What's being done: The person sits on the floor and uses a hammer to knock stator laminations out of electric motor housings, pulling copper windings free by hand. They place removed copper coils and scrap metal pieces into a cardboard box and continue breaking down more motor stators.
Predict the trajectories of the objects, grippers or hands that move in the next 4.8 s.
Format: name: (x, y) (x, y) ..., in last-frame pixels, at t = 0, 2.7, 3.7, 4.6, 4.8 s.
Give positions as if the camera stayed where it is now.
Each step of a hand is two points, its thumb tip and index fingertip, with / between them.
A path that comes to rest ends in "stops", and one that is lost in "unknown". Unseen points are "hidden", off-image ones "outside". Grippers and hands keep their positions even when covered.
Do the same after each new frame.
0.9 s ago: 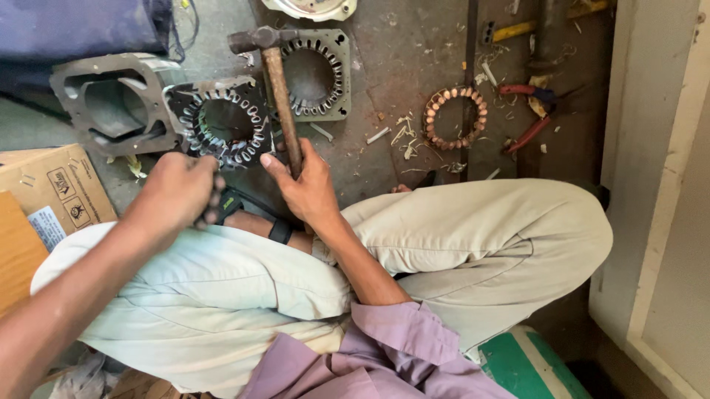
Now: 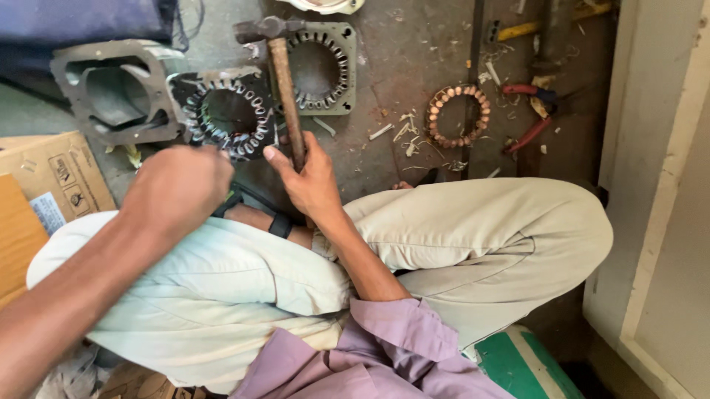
wooden-handled hammer: (285, 86) hidden (303, 89) (289, 107) (280, 109)
left hand: (222, 170)/(208, 174) (298, 36)/(289, 31) (257, 121)/(259, 115) (225, 158)/(207, 168) (211, 173)/(197, 162)
right hand: (268, 151)/(286, 147) (280, 98)/(289, 68) (275, 131)/(291, 117) (265, 160)/(289, 137) (259, 162)/(284, 141)

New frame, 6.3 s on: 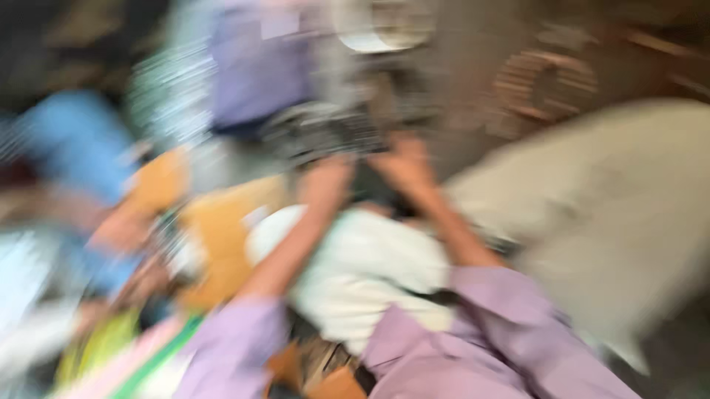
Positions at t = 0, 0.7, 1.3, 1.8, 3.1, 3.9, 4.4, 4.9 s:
wooden-handled hammer: (385, 109) (392, 94) (396, 102) (465, 61) (453, 84) (515, 43) (665, 153) (441, 158)
black stator with copper windings: (351, 133) (351, 133) (351, 133) (351, 133) (372, 141) (352, 137) (358, 139) (350, 133)
left hand: (343, 176)/(347, 162) (358, 147)/(356, 150) (322, 144)/(318, 156) (405, 163)/(368, 138) (363, 125)/(364, 128) (338, 111)/(352, 122) (337, 110)/(356, 120) (338, 109)/(355, 117)
right hand: (368, 155)/(386, 129) (379, 137)/(395, 128) (384, 144)/(398, 138) (442, 105)/(451, 104) (471, 158)/(482, 130) (552, 184)/(536, 146) (493, 215)/(498, 191) (498, 203)/(498, 182)

